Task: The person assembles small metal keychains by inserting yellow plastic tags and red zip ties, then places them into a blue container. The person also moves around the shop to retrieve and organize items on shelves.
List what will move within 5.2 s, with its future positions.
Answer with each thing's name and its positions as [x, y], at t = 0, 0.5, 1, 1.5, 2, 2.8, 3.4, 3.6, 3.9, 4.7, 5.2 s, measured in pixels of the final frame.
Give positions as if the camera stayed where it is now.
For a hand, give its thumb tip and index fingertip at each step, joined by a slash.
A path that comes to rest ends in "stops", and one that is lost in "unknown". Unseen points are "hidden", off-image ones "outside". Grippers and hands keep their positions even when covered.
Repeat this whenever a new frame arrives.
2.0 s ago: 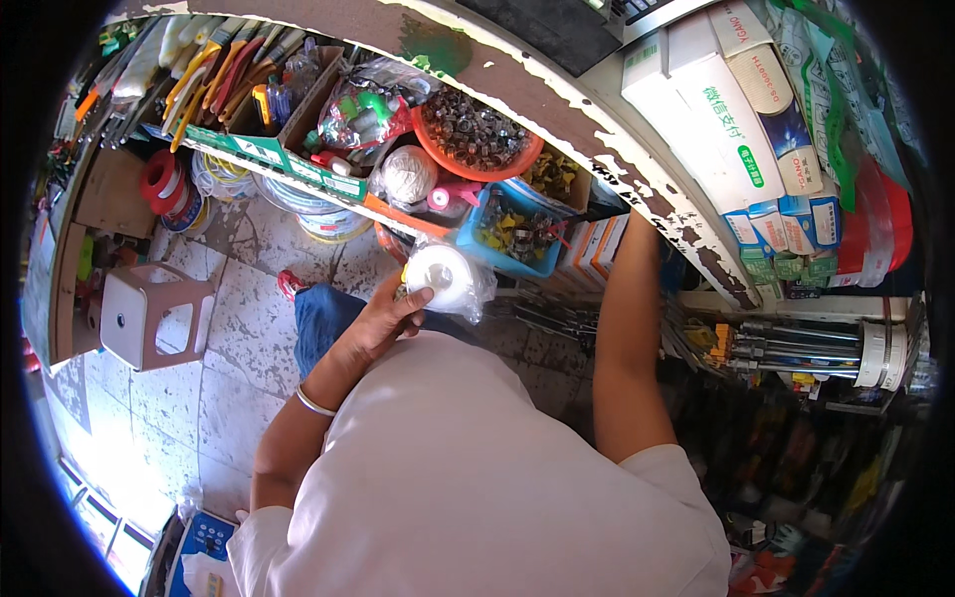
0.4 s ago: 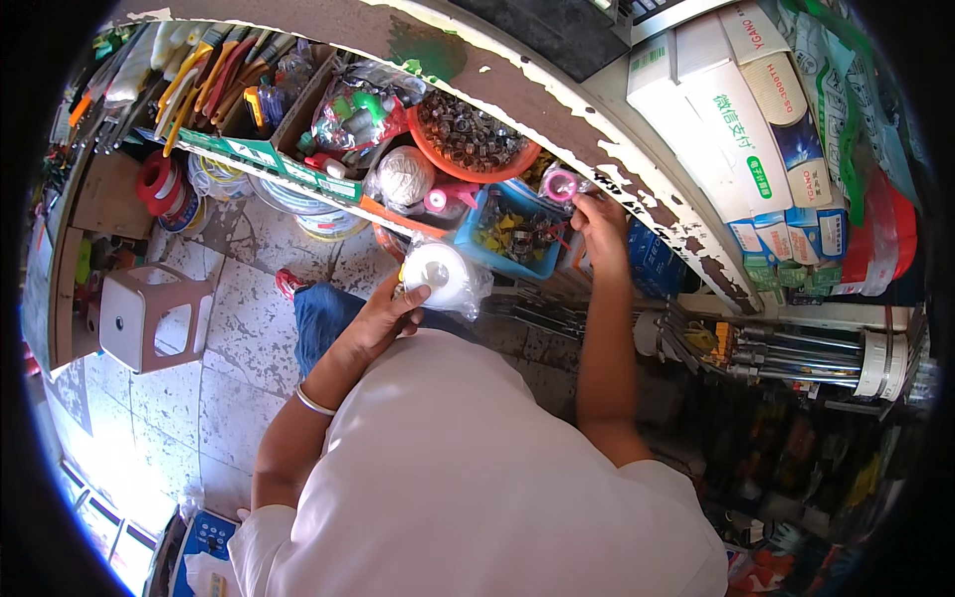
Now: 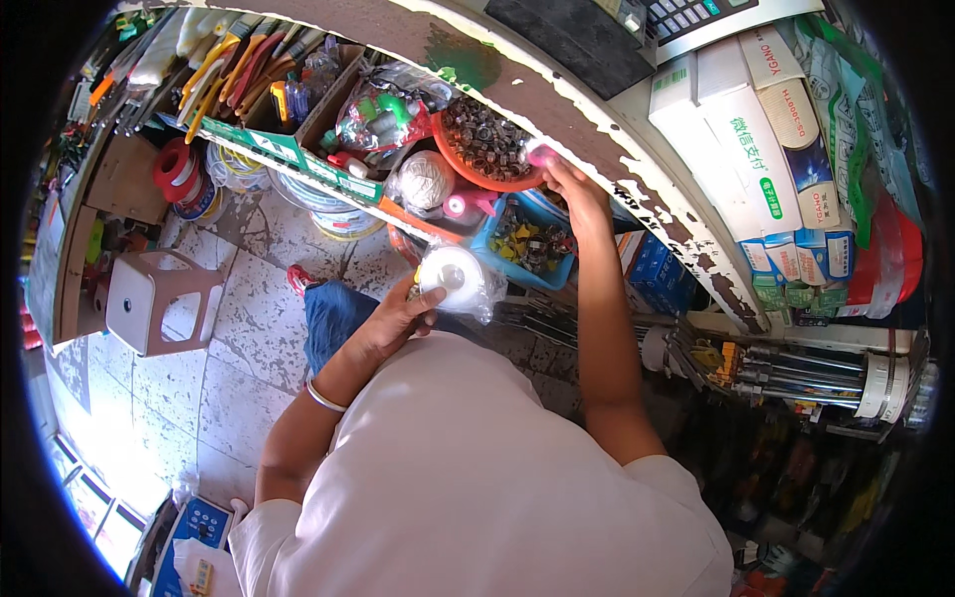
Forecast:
white tape rolls in clear plastic wrap: [457, 282] [461, 280] [442, 288] [434, 285] [444, 287] [444, 287] [446, 284] [446, 284] [447, 284] [442, 286] [431, 284]
small pink tape roll: [540, 155] [481, 144] [481, 144] [481, 144] [481, 144] [481, 144] [481, 144] [481, 144] [481, 144] [481, 144] hidden
metal hose clamp with yellow key: hidden hidden hidden hidden hidden [552, 239] [595, 263] [598, 277] [600, 261] hidden hidden
left hand: [445, 289]/[445, 280] [448, 289]/[449, 280] [431, 297]/[430, 288] [424, 296]/[423, 288] [431, 293]/[429, 284] [431, 297]/[430, 288] [434, 293]/[432, 285] [432, 292]/[431, 286] [434, 291]/[432, 286] [430, 294]/[428, 288] [418, 292]/[416, 287]
right hand: [555, 156]/[554, 156] [521, 152]/[516, 152] [563, 166]/[569, 158] [585, 171]/[590, 165] [575, 200]/[588, 191] [570, 257]/[569, 239] [599, 249]/[570, 232] [604, 260]/[574, 249] [589, 250]/[569, 244] [548, 164]/[549, 164] [580, 173]/[579, 171]

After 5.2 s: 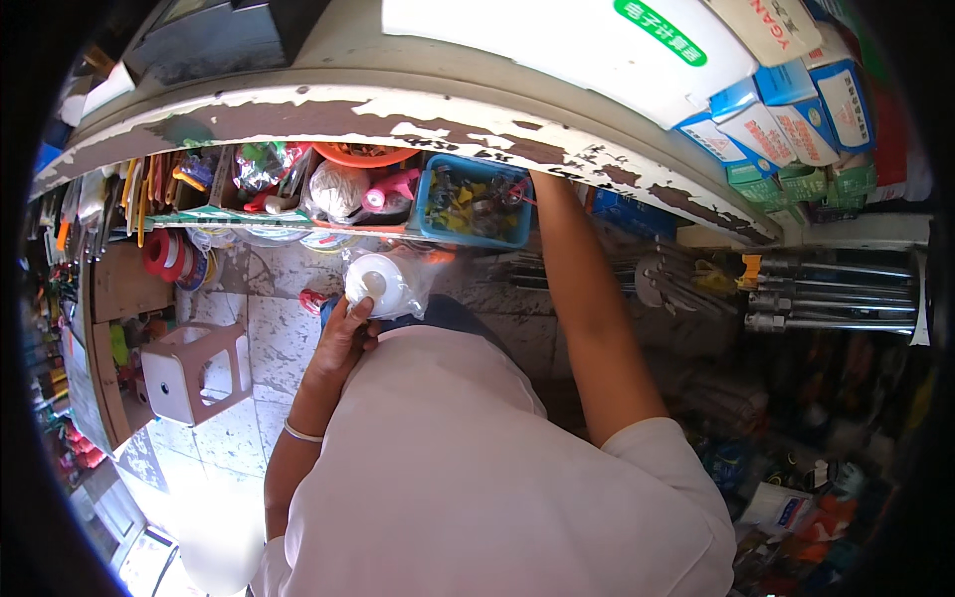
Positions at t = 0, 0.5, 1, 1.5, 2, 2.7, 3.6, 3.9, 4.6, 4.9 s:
white tape rolls in clear plastic wrap: [384, 284] [387, 281] [400, 274] [401, 272] stops
metal hose clamp with yellow key: hidden hidden hidden hidden hidden [481, 225] [432, 295] [426, 283] [459, 250] [497, 193]
left hand: [369, 298]/[375, 290] [376, 294]/[379, 286] [380, 290]/[385, 285] [382, 284]/[388, 279] [382, 280]/[388, 275] [385, 275]/[391, 266] [383, 274]/[391, 270] stops
right hand: [522, 109]/[522, 107] [511, 111]/[511, 108] [536, 112]/[534, 110] [546, 116]/[542, 112] [547, 114]/[541, 108] [518, 214]/[510, 201] [453, 309]/[448, 266] [435, 293]/[424, 248] [480, 244]/[468, 190] [502, 179]/[498, 150]

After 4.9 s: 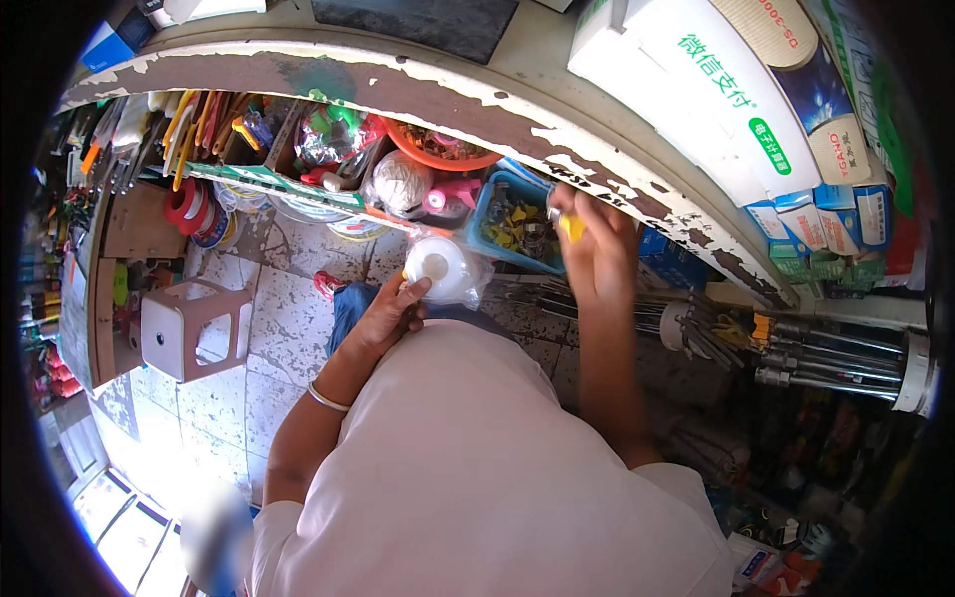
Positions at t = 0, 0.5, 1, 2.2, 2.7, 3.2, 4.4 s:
white tape rolls in clear plastic wrap: [443, 270] [437, 269] [514, 244] [630, 146] [625, 151] [625, 151] hidden
orange bowl of metal clamps: [442, 146] [442, 146] [442, 146] [442, 146] [442, 146] [442, 146] [475, 106]
left hand: [428, 279]/[431, 273] [421, 278]/[428, 275] [472, 262]/[478, 249] [435, 307]/[430, 286] [415, 318]/[409, 299] [411, 325]/[407, 307] [422, 304]/[418, 284]
right hand: [574, 210]/[573, 183] [549, 181]/[565, 167] [543, 252]/[547, 226] [745, 152]/[739, 147] [709, 126]/[708, 128] [674, 134]/[684, 134] [534, 102]/[525, 112]

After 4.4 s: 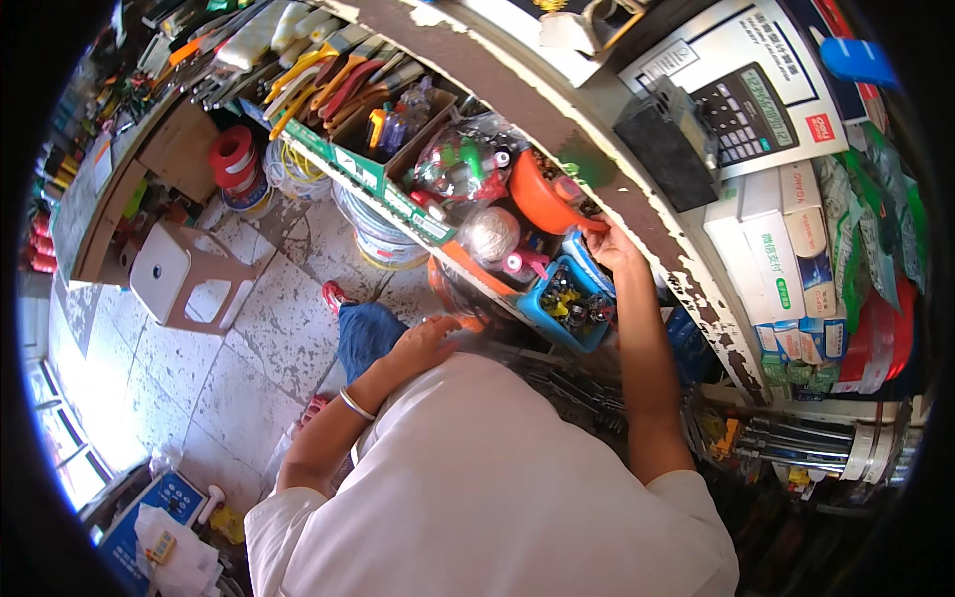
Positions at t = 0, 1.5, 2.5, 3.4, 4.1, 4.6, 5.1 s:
orange bowl of metal clamps: [558, 193] [508, 160] hidden hidden hidden hidden hidden
left hand: [456, 346]/[456, 328] [368, 318]/[368, 303] [197, 333]/[194, 327] [208, 310]/[207, 303] [249, 287]/[252, 277] [234, 233]/[234, 214] unknown
right hand: [600, 204]/[590, 210] [346, 253]/[357, 235] unknown

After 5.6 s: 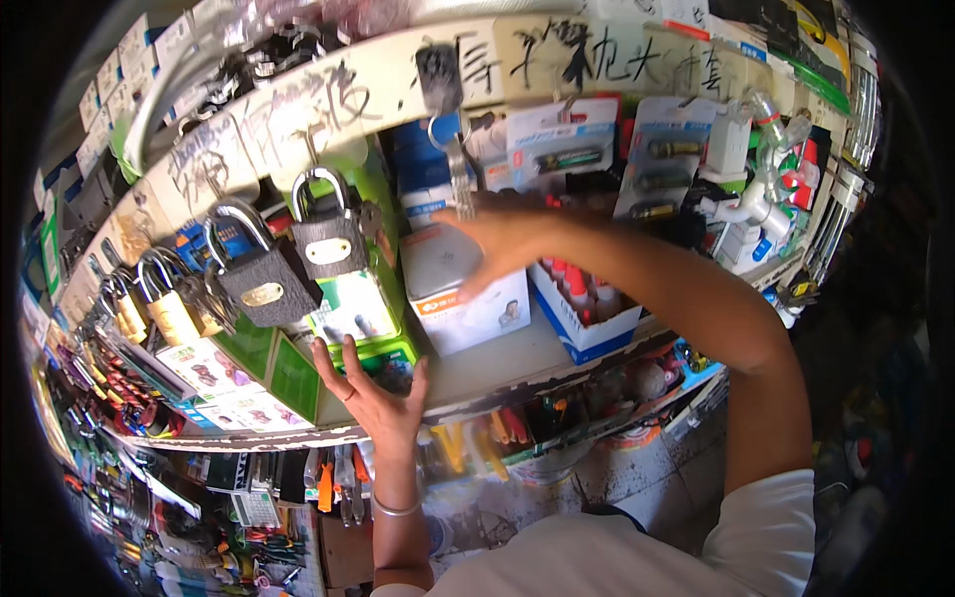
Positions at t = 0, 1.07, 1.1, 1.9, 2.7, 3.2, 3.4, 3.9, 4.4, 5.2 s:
white cardboard box with orange logo: [467, 288] [467, 288] [467, 288] [467, 288] [467, 288] [467, 288] [467, 288] [466, 284] [465, 259] hidden
right hand: [469, 306]/[440, 216] [505, 112]/[528, 106] [507, 111]/[530, 106] [514, 86]/[538, 80] [470, 84]/[500, 71] [455, 105]/[485, 87] [448, 210]/[464, 179] [513, 308]/[474, 236] [502, 239]/[489, 179] [576, 133]/[593, 104]

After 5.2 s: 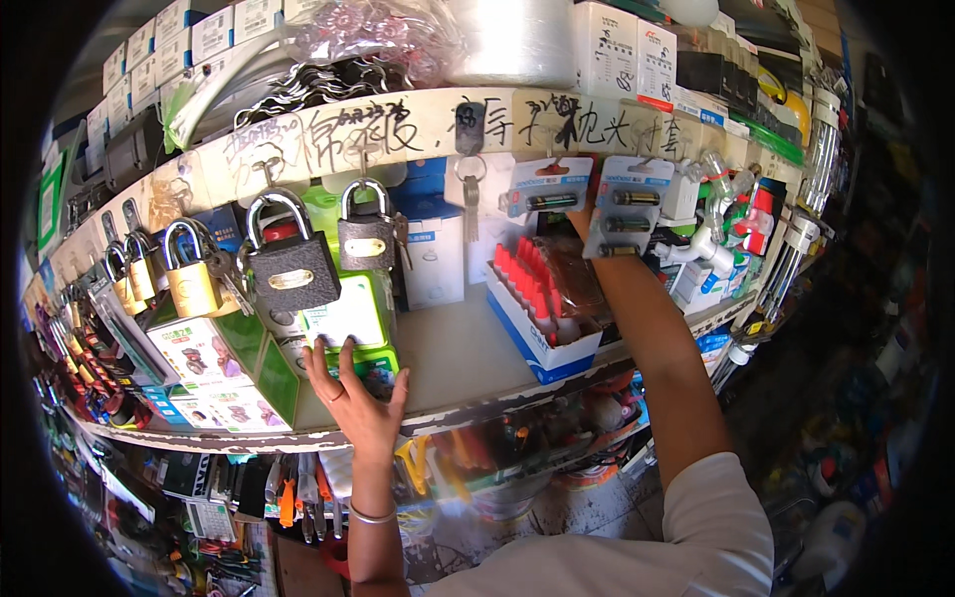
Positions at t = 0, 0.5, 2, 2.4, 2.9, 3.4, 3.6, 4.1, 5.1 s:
stack of two green plastic boxes: [351, 337] [351, 337] [447, 329] [488, 316] [495, 316] [496, 320] [493, 320] [494, 319] [508, 314]
left hand: [402, 369]/[349, 341] [398, 373]/[350, 342] [429, 369]/[391, 336] [468, 359]/[439, 321] [478, 357]/[450, 322] [470, 370]/[430, 327] [419, 361]/[377, 324] [391, 342]/[348, 330] [425, 318]/[366, 292]
right hand: [553, 183]/[570, 158] [537, 170]/[548, 145] [451, 371]/[481, 314] [486, 368]/[522, 319] [517, 383]/[545, 345] [496, 296]/[499, 245] [489, 301]/[496, 248] [488, 307]/[496, 251] [499, 300]/[500, 248]

